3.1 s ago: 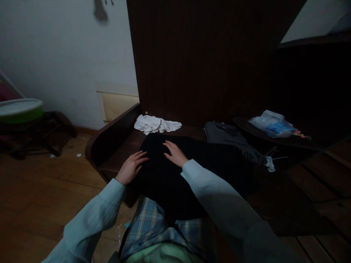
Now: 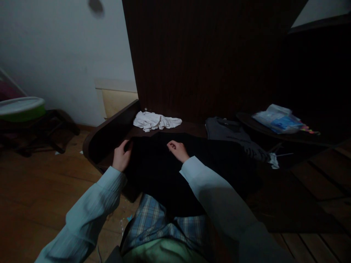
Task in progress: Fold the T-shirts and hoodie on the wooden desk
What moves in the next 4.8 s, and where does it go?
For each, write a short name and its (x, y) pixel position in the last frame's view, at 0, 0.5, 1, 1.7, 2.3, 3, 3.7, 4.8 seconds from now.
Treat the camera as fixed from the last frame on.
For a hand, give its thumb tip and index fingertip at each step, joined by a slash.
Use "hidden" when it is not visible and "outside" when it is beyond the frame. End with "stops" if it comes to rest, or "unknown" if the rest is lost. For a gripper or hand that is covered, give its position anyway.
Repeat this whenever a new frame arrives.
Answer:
black garment: (185, 171) (187, 171) (187, 172) (186, 172) (187, 171) (186, 172) (180, 172) (180, 163)
left hand: (133, 145)/(136, 143) (150, 172)/(161, 167) (130, 167)/(136, 155) (132, 162)/(133, 160) (134, 160)/(135, 158) (142, 173)/(151, 157) (138, 133)/(140, 121) (133, 115)/(136, 113)
right hand: (168, 146)/(166, 147) (170, 146)/(169, 141) (169, 153)/(169, 145) (172, 158)/(169, 157) (174, 158)/(173, 157) (168, 149)/(164, 143) (196, 140)/(197, 137) (215, 139)/(217, 138)

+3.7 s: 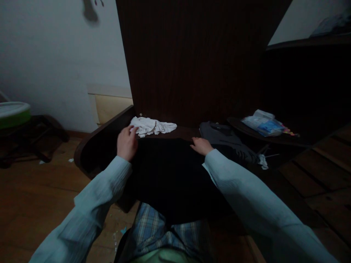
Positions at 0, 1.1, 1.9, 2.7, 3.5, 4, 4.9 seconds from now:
black garment: (177, 178) (177, 168) (176, 166) (177, 170) (180, 172) stops
left hand: (134, 140)/(136, 128) (129, 122)/(131, 119) (127, 119)/(125, 120) (121, 167)/(117, 174) (120, 170)/(114, 171) (119, 164)/(111, 169) (117, 154)/(104, 144)
right hand: (191, 145)/(193, 141) (209, 143)/(211, 142) (222, 122)/(224, 125) (235, 156)/(236, 159) (241, 192)/(243, 183) (252, 186)/(253, 180) (180, 167)/(178, 160)

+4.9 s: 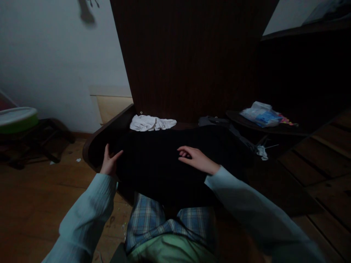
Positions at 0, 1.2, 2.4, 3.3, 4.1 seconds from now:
left hand: (121, 150)/(108, 141) (133, 166)/(138, 158) (123, 169)/(124, 160) (124, 169)/(130, 157) (128, 179)/(143, 162)
right hand: (179, 159)/(177, 153) (168, 153)/(164, 149) (164, 155)/(167, 155) (169, 150)/(167, 148) (165, 154)/(165, 155)

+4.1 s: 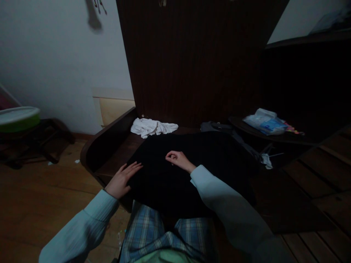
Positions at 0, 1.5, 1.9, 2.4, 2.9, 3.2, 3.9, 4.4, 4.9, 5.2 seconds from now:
left hand: (126, 185)/(142, 168) (153, 141)/(149, 143) (147, 139)/(145, 139) (146, 139)/(145, 139) (157, 152)/(160, 146) (160, 150)/(160, 148) (204, 139)/(203, 146) (204, 138)/(206, 145) (209, 152)/(204, 153) (216, 136)/(213, 139)
right hand: (165, 159)/(166, 160) (154, 148)/(152, 142) (156, 154)/(157, 147) (227, 152)/(226, 145) (251, 143)/(251, 144) (235, 136)/(234, 135) (232, 182)/(227, 173) (251, 191)/(241, 188) (251, 193)/(235, 178) (253, 189)/(239, 174)

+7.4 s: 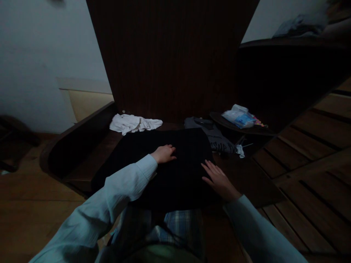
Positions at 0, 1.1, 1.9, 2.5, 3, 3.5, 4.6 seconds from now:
black garment: (163, 169) (163, 170) (174, 167) (178, 169) (181, 168) stops
left hand: (175, 158)/(174, 154) (118, 153)/(115, 149) (130, 169)/(131, 165) (133, 187)/(133, 185) (161, 193)/(163, 183) (169, 192)/(164, 197) (142, 184)/(147, 171)
right hand: (202, 176)/(200, 164) (144, 153)/(143, 153) (145, 147)/(150, 151) (145, 145)/(150, 148) (155, 146)/(158, 147) (155, 146)/(156, 146) (153, 144)/(149, 140)

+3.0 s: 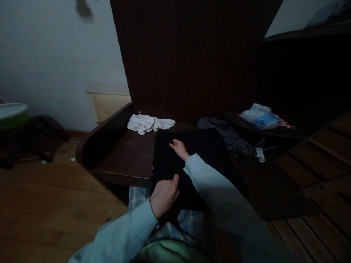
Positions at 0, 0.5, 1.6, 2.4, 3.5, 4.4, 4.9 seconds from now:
left hand: (175, 190)/(177, 181) (184, 190)/(178, 195) (157, 180)/(162, 169) (177, 184)/(175, 182) (170, 173)/(168, 163) (173, 149)/(170, 151) (177, 154)/(179, 145)
right hand: (169, 145)/(171, 146) (168, 145)/(169, 145) (167, 143)/(163, 139) (167, 143)/(164, 138) (164, 143)/(166, 137) (202, 138)/(203, 134) (219, 149)/(226, 150)

